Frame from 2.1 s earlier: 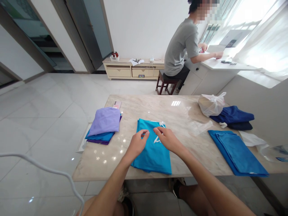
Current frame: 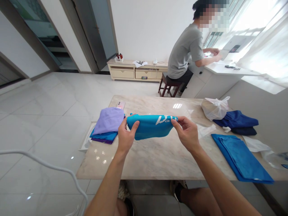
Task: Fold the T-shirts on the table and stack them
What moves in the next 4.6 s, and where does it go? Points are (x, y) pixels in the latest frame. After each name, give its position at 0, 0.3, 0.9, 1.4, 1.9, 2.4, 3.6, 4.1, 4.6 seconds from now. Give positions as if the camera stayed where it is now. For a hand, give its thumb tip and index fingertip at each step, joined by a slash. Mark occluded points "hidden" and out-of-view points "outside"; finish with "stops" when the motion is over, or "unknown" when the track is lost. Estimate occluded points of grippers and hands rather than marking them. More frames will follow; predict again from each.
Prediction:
turquoise T-shirt with white lettering: (152, 127) (152, 139) (149, 145) (146, 142) (142, 143) (115, 114) (110, 119) stops
blue Yantai Marathon T-shirt: (241, 157) (241, 157) (241, 157) (241, 157) (241, 157) (241, 157) (232, 148) (233, 146) (157, 104)
left hand: (138, 120)/(135, 119) (135, 119)/(131, 125) (142, 149)/(140, 150) (137, 141)/(138, 138) (120, 120)/(122, 122) (63, 134)/(68, 134) (161, 128)/(161, 129) (169, 132)/(167, 133) (138, 125)/(138, 123)
right hand: (172, 120)/(172, 121) (169, 121)/(172, 124) (163, 134)/(162, 132) (153, 138)/(158, 140) (146, 140)/(148, 140) (120, 107)/(124, 106) (234, 157)/(241, 155) (236, 131)/(236, 134) (201, 98)/(200, 102)

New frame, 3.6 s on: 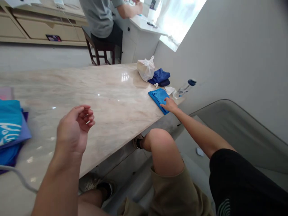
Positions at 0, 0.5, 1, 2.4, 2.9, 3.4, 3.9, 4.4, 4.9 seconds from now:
blue Yantai Marathon T-shirt: (160, 99) (158, 96) (35, 65) (55, 150) (61, 152) (59, 141) (67, 144) (70, 103) (83, 98)
left hand: (86, 106)/(84, 107) (96, 107)/(98, 109) (33, 119)/(40, 115) (28, 152)/(10, 154) unknown
right hand: (161, 105)/(164, 102) (158, 85)/(158, 87) (109, 45)/(113, 53) (93, 138)/(77, 122) (102, 127)/(111, 123) (108, 99)/(113, 100) (124, 116)/(131, 115) (130, 75)/(128, 72) (124, 82)/(122, 78)

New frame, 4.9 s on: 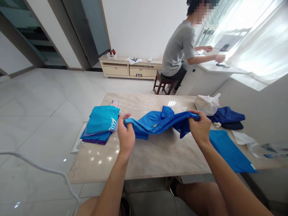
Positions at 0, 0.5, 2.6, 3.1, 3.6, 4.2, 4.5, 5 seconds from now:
blue Yantai Marathon T-shirt: (160, 122) (152, 128) (183, 130) (171, 141) (163, 145) (156, 158) (161, 150) (158, 131)
left hand: (130, 120)/(130, 116) (150, 136)/(152, 133) (139, 141)/(139, 142) (131, 132)/(131, 131) (135, 128)/(134, 128) (158, 149)/(156, 135) (140, 150)/(141, 150) (133, 120)/(131, 122)
right hand: (189, 116)/(187, 112) (160, 136)/(153, 132) (231, 111)/(227, 113) (222, 113)/(223, 115) unknown

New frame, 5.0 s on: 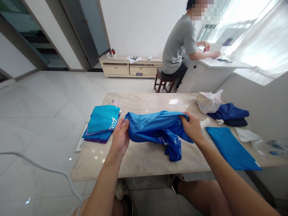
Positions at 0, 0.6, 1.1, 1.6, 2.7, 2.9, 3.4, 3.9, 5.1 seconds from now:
blue Yantai Marathon T-shirt: (158, 128) (148, 130) (151, 150) (138, 146) (141, 137) (147, 139) (143, 143) (146, 122) (153, 151)
left hand: (131, 119)/(130, 121) (107, 116)/(106, 116) (152, 140)/(146, 125) (124, 122)/(124, 123) (146, 129)/(145, 127) (147, 125)/(146, 120) (141, 131)/(144, 130) (97, 121)/(99, 117) (146, 154)/(145, 151)
right hand: (179, 114)/(177, 116) (185, 109)/(184, 109) (157, 130)/(150, 130) (153, 137)/(158, 134) (154, 125)/(157, 114) (151, 129)/(153, 128) (166, 132)/(162, 135) (207, 103)/(206, 104) (173, 137)/(166, 131)

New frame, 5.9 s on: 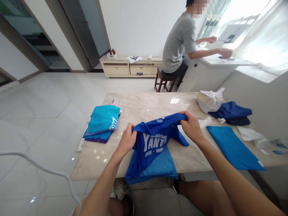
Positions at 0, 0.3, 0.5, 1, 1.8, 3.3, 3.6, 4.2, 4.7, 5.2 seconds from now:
blue Yantai Marathon T-shirt: (154, 146) (149, 150) (150, 154) (156, 180) hidden outside (171, 156) (162, 149) (160, 138) (160, 138)
left hand: (136, 129)/(136, 130) (132, 124)/(132, 121) (136, 132)/(140, 130) (149, 172)/(156, 160) unknown
right hand: (179, 119)/(175, 116) (172, 132)/(171, 131) (173, 138)/(172, 138) (167, 157)/(166, 154) outside outside/(268, 144) (209, 110)/(206, 107) (185, 133)/(190, 128) (175, 109)/(180, 106) (173, 125)/(174, 118)

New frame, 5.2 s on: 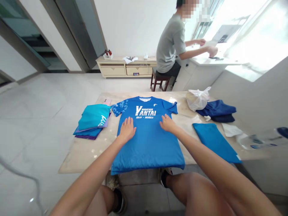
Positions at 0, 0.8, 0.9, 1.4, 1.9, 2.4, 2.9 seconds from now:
blue Yantai Marathon T-shirt: (147, 132) (147, 132) (147, 132) (147, 132) (147, 139) (148, 139) (147, 145)
left hand: (135, 127)/(132, 118) (131, 137)/(130, 128) (132, 136)/(130, 127) (134, 142)/(129, 133) (131, 136)/(131, 133) (131, 139)/(129, 131) (128, 138)/(125, 142)
right hand: (160, 122)/(162, 116) (162, 133)/(165, 126) (161, 134)/(163, 126) (156, 141)/(158, 134) unknown

